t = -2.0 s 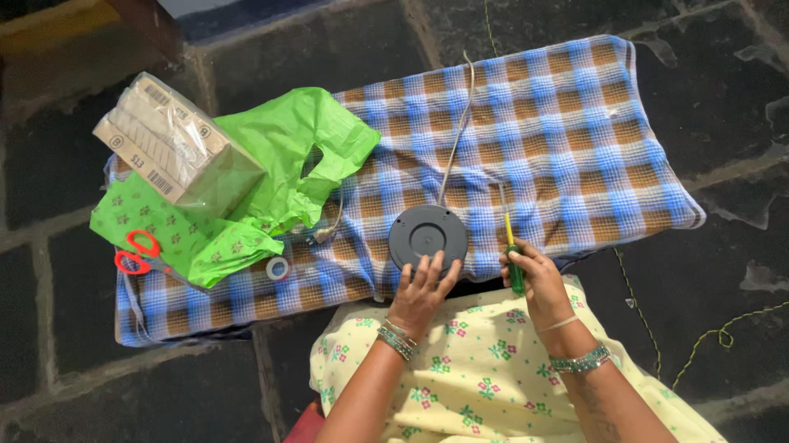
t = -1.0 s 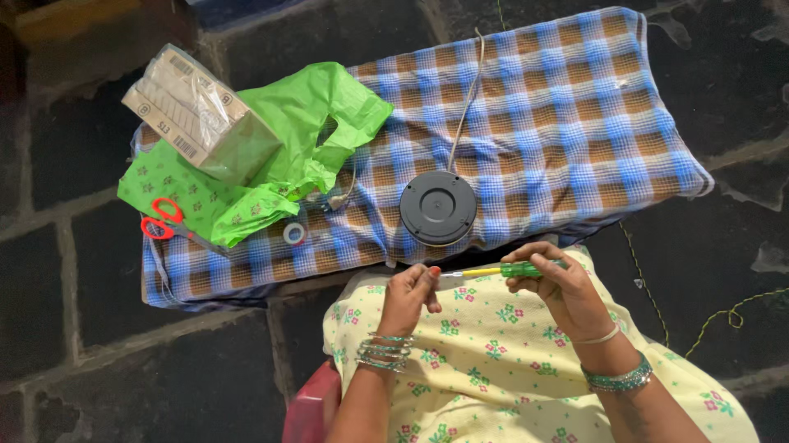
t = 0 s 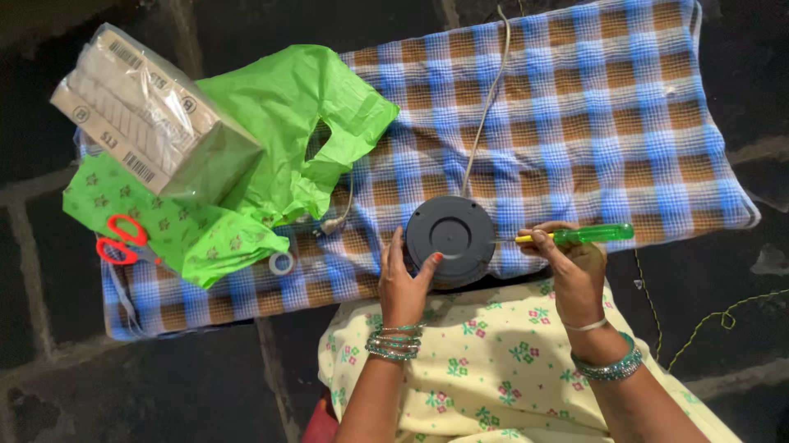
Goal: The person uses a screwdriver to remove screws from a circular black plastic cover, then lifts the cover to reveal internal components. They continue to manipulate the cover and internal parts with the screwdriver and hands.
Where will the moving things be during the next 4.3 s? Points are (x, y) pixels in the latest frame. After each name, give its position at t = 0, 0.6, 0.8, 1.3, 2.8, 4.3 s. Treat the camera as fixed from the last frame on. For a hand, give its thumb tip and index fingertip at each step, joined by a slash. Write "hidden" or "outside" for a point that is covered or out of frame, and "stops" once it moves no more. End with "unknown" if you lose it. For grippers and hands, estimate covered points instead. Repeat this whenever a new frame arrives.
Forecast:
green-handled screwdriver: (561, 236) (520, 211) (512, 216) (504, 215) (499, 216) (488, 200)
left hand: (439, 256)/(397, 227) (458, 267)/(414, 222) (459, 266)/(416, 222) (463, 268)/(416, 226) (458, 268)/(419, 222) (476, 272)/(429, 220)
right hand: (538, 231)/(534, 229) (492, 211)/(496, 202) (486, 217)/(491, 207) (480, 217)/(485, 209) (481, 225)/(471, 218) (482, 216)/(476, 192)

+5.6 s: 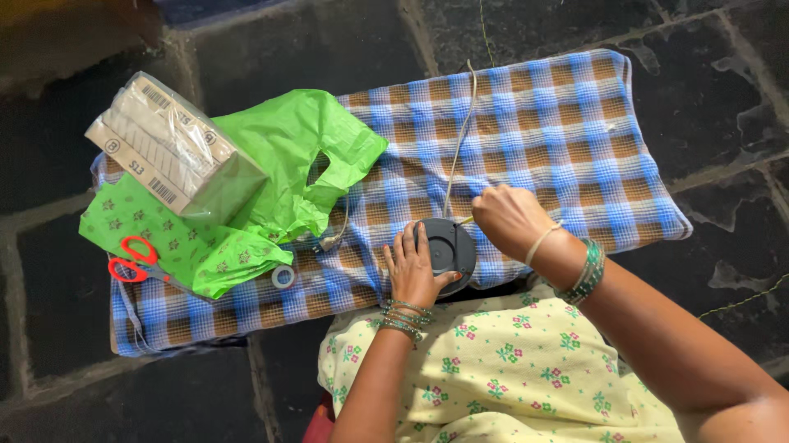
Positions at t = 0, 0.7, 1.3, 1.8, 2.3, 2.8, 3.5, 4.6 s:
green-handled screwdriver: (483, 215) (493, 211) (463, 262) (497, 293) (495, 280) (493, 294) (500, 301) (533, 221)
left hand: (461, 277)/(418, 224) (460, 276)/(419, 223) (440, 244)/(451, 239) (352, 241)/(366, 234) (450, 298)/(453, 290) (461, 308)/(462, 300) (467, 310)/(462, 297) (441, 258)/(425, 230)
right hand: (495, 216)/(494, 218) (505, 203)/(512, 214) (484, 277)/(469, 267) (507, 303)/(494, 282) (518, 283)/(503, 274) (511, 296)/(496, 284) (513, 307)/(499, 290) (532, 219)/(530, 210)

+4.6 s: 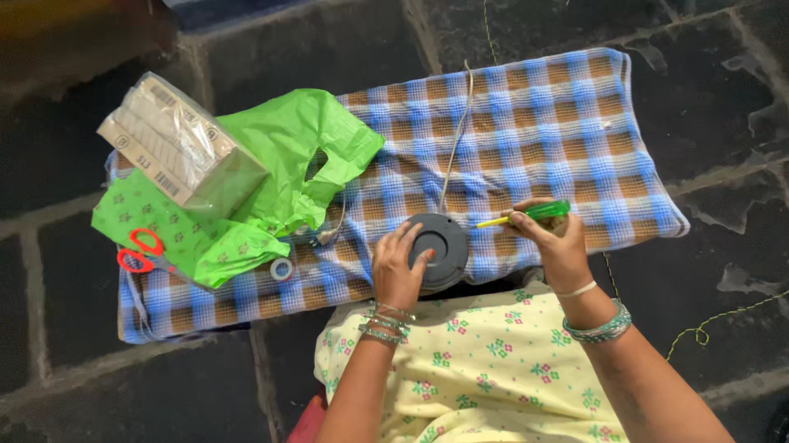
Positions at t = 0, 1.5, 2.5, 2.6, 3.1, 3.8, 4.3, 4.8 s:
green-handled screwdriver: (520, 217) (467, 210) (460, 206) (463, 205) (462, 209) (456, 205) (462, 212) (469, 214)
left hand: (434, 255)/(420, 227) (446, 242)/(434, 209) (451, 262)/(433, 217) (454, 266)/(433, 217) (458, 275)/(433, 219) stops
right hand: (519, 215)/(517, 206) (459, 220)/(453, 214) (450, 213)/(462, 202) (459, 210)/(460, 200) (463, 208)/(453, 199) (460, 219)/(448, 223) (459, 210)/(460, 208) (468, 214)/(473, 205)

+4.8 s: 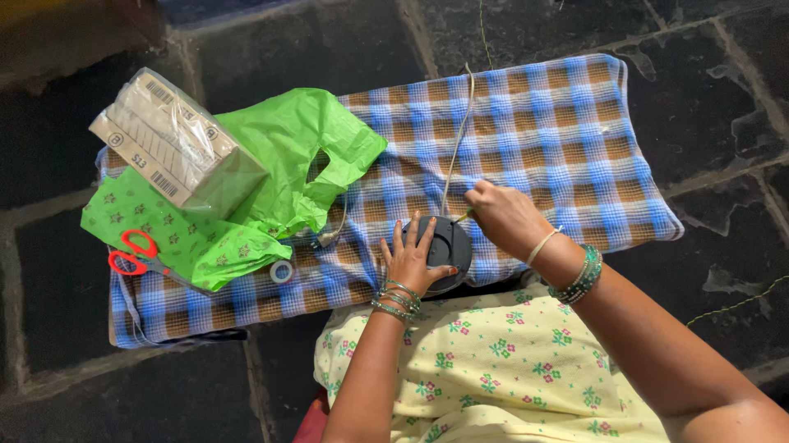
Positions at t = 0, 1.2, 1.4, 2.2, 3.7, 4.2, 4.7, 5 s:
green-handled screwdriver: (472, 213) (484, 212) (483, 213) (480, 220) (448, 224) (482, 224) (470, 227) (461, 225)
round black plastic device with cord: (435, 253) (433, 252) (432, 252) (425, 257) (416, 263) (418, 261) (423, 260) (425, 258)
left hand: (457, 276)/(434, 220) (426, 252)/(396, 228) (425, 252)/(395, 227) (407, 244)/(394, 227) (399, 257)/(386, 239) (401, 253)/(389, 234) (406, 251)/(393, 232) (407, 250)/(394, 232)
right hand: (472, 213)/(477, 204) (499, 224)/(493, 206) (503, 233)/(493, 211) (489, 225)/(484, 216) (449, 241)/(438, 242) (491, 229)/(487, 220) (483, 229)/(476, 230) (470, 219)/(472, 226)

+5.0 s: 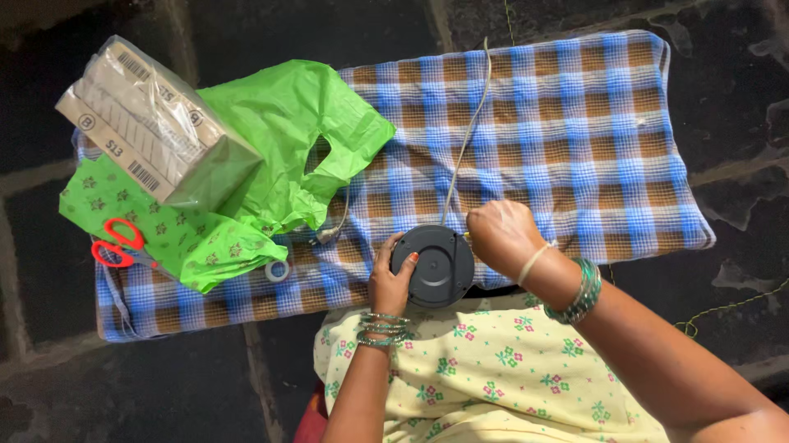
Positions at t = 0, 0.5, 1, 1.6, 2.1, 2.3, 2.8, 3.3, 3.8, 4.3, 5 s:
green-handled screwdriver: (473, 234) (470, 225) (486, 229) (497, 233) (496, 234) (495, 235) (493, 238) (494, 249) (493, 236) stops
round black plastic device with cord: (433, 265) (436, 262) (443, 261) (451, 257) (451, 257) (449, 258) stops
left hand: (414, 255)/(401, 235) (419, 251)/(405, 231) (436, 249)/(417, 227) (446, 240)/(431, 214) (450, 244)/(433, 216) (449, 244)/(432, 217) (443, 241)/(425, 224) (453, 240)/(437, 212) (456, 241)/(440, 211) (452, 241)/(434, 212) (450, 241)/(430, 213)
right hand: (484, 229)/(486, 237) (474, 222)/(480, 228) (505, 233)/(505, 238) (508, 237)/(509, 242) (504, 239)/(499, 239) (503, 241)/(506, 242) (497, 242)/(492, 241) (491, 242)/(482, 261) (502, 245)/(501, 244) (489, 241)/(496, 238) (485, 241)/(487, 247)

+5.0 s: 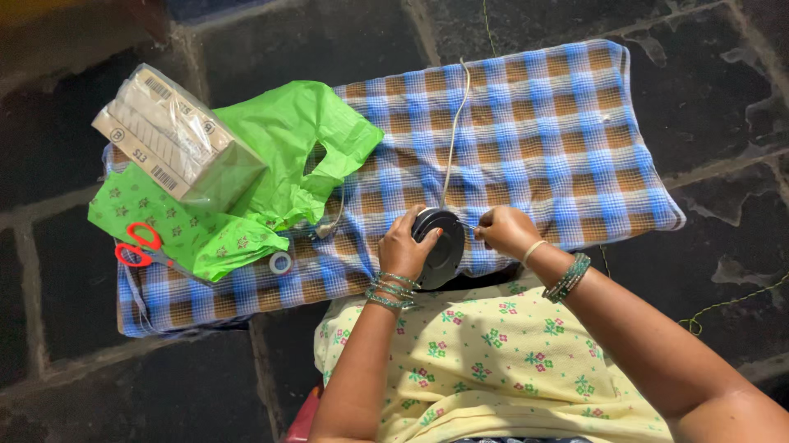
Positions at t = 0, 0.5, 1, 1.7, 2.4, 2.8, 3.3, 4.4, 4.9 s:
green-handled screwdriver: (480, 230) (483, 228) (475, 224) (479, 236) (476, 237) (472, 235) (467, 223) (461, 237) (458, 239)
round black plastic device with cord: (436, 249) (436, 248) (434, 249) (419, 259) stops
left hand: (441, 230)/(421, 205) (439, 232)/(419, 206) (437, 231)/(416, 209) (407, 242)/(403, 225) (412, 242)/(405, 225) stops
right hand: (474, 230)/(477, 237) (480, 224)/(489, 232) (483, 230)/(481, 226) (483, 246)/(477, 231) (478, 242)/(478, 238) (486, 245)/(485, 246) (463, 229)/(464, 216) (450, 244)/(448, 237) (442, 243)/(447, 241)

